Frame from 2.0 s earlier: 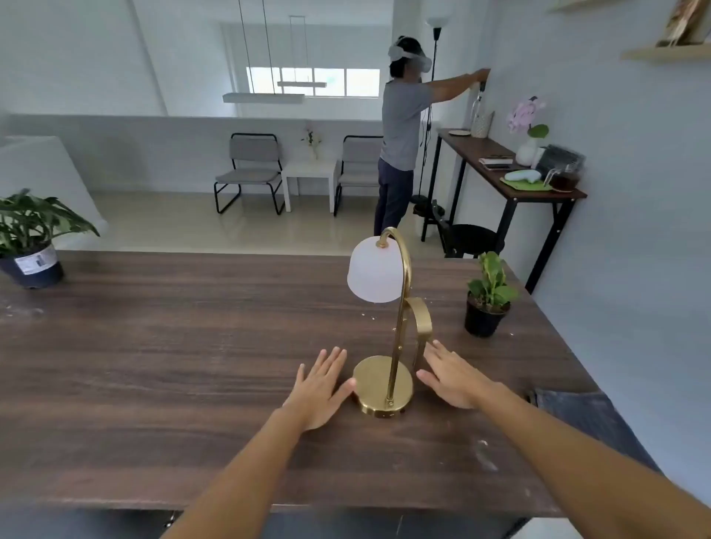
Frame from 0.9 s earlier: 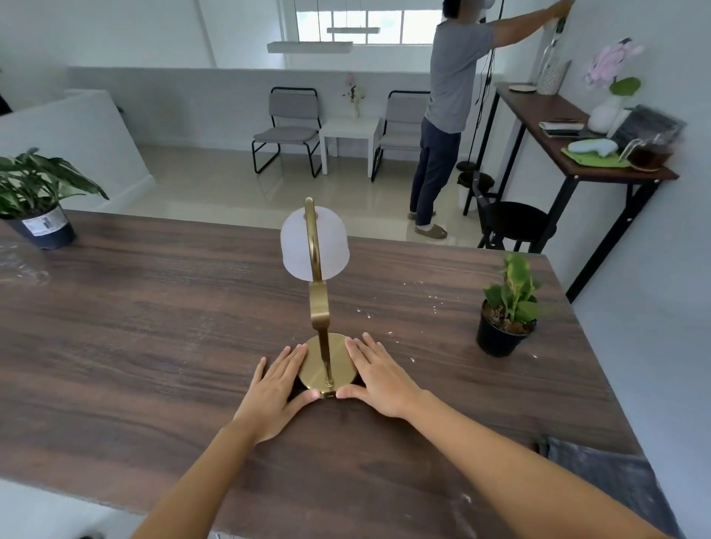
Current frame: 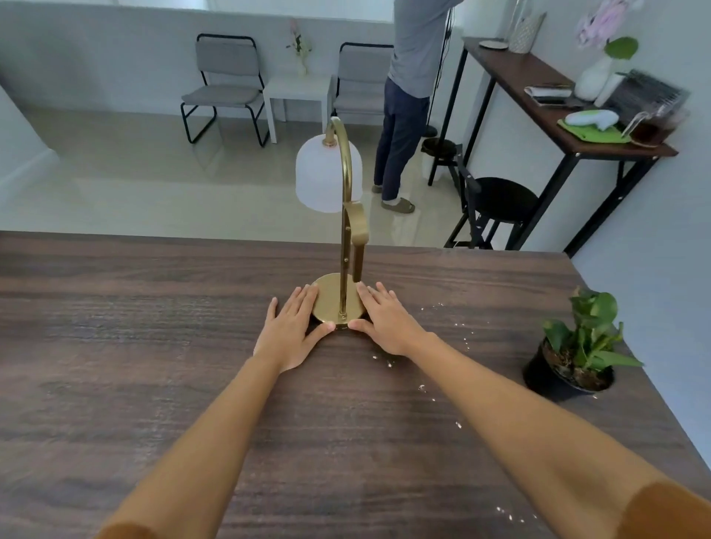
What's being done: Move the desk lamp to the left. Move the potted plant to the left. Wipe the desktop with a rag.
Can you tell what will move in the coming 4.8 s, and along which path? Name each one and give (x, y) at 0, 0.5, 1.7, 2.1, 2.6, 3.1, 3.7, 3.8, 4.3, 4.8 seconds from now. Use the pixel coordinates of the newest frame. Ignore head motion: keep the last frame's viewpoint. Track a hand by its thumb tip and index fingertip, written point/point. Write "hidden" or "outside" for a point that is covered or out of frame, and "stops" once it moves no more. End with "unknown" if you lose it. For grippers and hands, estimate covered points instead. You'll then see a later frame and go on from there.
gold desk lamp with white shade: (345, 228) (359, 195) stops
small green plant in black pot: (578, 352) (578, 352) (571, 345) (521, 292) (435, 236) (424, 239) stops
dark gray folded rag: outside outside outside outside outside outside outside outside (636, 399) (673, 535)
left hand: (331, 322)/(314, 284) (341, 285)/(327, 255) (559, 384)/(537, 352) (515, 325)/(497, 300) (431, 261)/(414, 248) (421, 268)/(407, 255) (346, 358)/(331, 334) (342, 375)/(323, 351) (352, 378)/(326, 352) (350, 378)/(327, 351)
right hand: (349, 320)/(363, 281) (359, 286)/(373, 255) (584, 389)/(593, 360) (537, 328)/(543, 304) (450, 260)/(454, 245) (439, 270)/(441, 252) (638, 437)/(622, 406) (698, 531)/(675, 483) (577, 365)/(586, 342) (627, 517)/(612, 469)

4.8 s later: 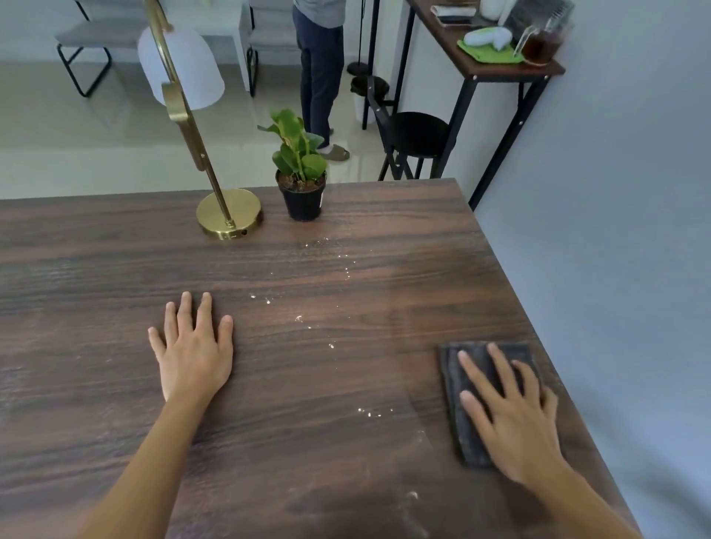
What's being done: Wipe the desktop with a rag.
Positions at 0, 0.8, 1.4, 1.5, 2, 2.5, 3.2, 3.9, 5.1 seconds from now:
dark gray folded rag: (497, 402) (455, 337) (401, 186) (376, 188) (431, 278) (355, 190) (374, 215) (453, 283) (443, 297)
right hand: (467, 396)/(465, 361) (428, 358)/(433, 319) (383, 188)/(395, 174) (355, 196)/(359, 178) (421, 322)/(413, 290) (333, 193)/(333, 177) (350, 228)/(347, 208) (436, 293)/(446, 272) (430, 298)/(432, 268)

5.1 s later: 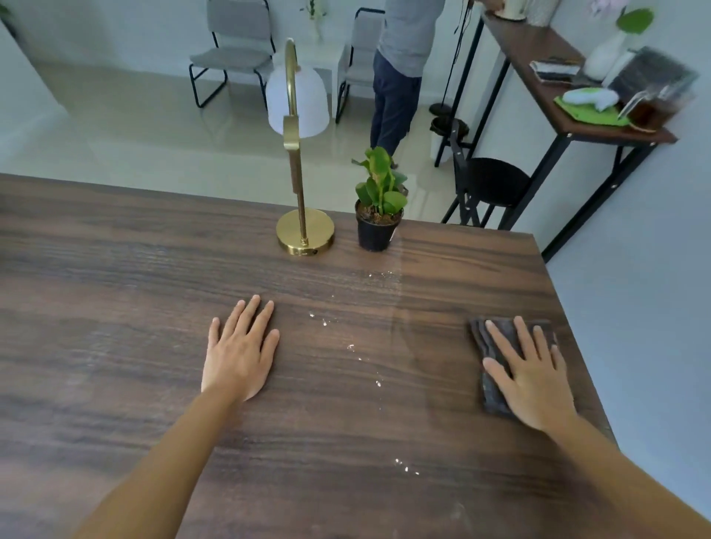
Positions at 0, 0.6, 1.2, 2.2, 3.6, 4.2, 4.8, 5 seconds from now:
dark gray folded rag: (518, 367) (359, 429) (292, 447) (427, 406) (443, 491) (500, 493) outside outside
left hand: (273, 329)/(267, 301) (205, 343)/(198, 313) (205, 345)/(200, 314) (193, 377)/(192, 340) (293, 399)/(293, 356) (321, 418)/(308, 368) stops
right hand: (491, 357)/(496, 324) (324, 441)/(321, 392) (247, 453)/(256, 401) (384, 384)/(415, 353) (401, 463)/(437, 423) (457, 463)/(493, 426) (551, 508)/(593, 482) outside

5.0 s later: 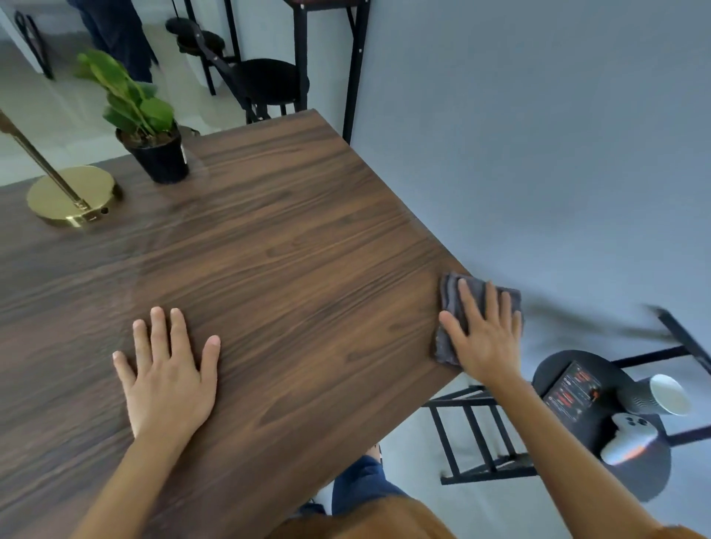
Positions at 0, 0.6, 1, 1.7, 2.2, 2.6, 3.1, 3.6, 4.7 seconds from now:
dark gray folded rag: (478, 322) (430, 317) (367, 191) (310, 160) (309, 210) (234, 162) (272, 191) (219, 323) (153, 456)
left hand: (214, 339)/(173, 315) (168, 334)/(131, 321) (157, 328)/(105, 316) (154, 328)/(100, 313) (87, 362)/(42, 348) (86, 363)/(36, 347) (40, 395)/(18, 370) outside outside
right hand: (448, 311)/(466, 284) (393, 319)/(401, 280) (340, 186)/(351, 166) (279, 161)/(290, 140) (286, 220)/(273, 197) (203, 164)/(195, 147) (241, 195)/(239, 172) (196, 350)/(168, 321) (92, 509)/(82, 442)

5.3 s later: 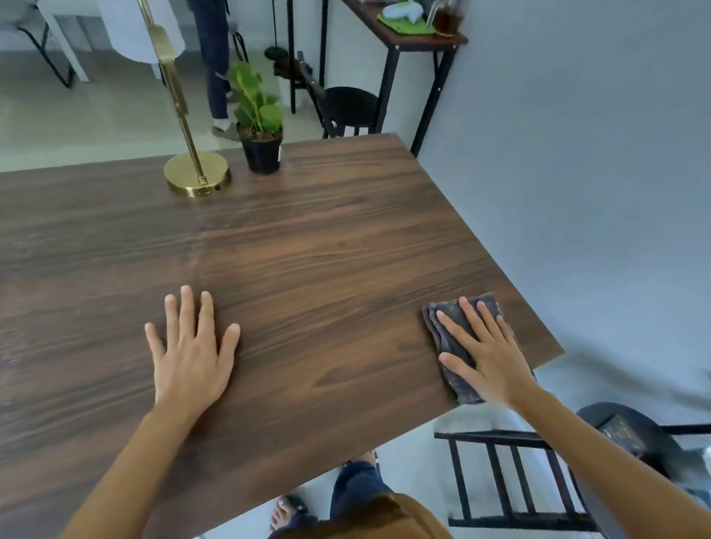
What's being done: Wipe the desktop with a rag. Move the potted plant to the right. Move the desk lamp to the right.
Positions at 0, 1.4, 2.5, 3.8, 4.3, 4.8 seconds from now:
gold desk lamp with white shade: (178, 94) (178, 94) (178, 94) (172, 87) (242, 80) (275, 96)
small green plant in black pot: (258, 122) (256, 123) (387, 112) stops
left hand: (233, 327)/(204, 299) (253, 140)/(231, 134) (383, 128)/(370, 116) (172, 166)/(168, 154) (227, 178)/(215, 158) (273, 185)/(259, 165)
right hand: (445, 351)/(444, 311) (276, 137)/(276, 133) (400, 129)/(396, 115) (192, 172)/(223, 151) (258, 174)/(250, 159) (289, 155)/(282, 149)

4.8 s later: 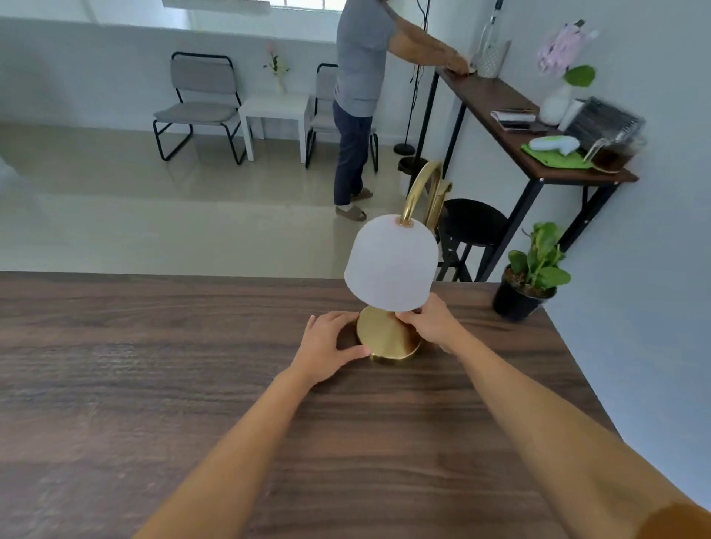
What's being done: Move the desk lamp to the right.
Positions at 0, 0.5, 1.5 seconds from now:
gold desk lamp with white shade: (400, 261) (418, 263) (475, 238)
left hand: (371, 347)/(362, 313) (394, 348)/(377, 303) (448, 324)/(415, 288)
right hand: (399, 312)/(392, 301) (415, 337)/(435, 315) (468, 309)/(472, 291)

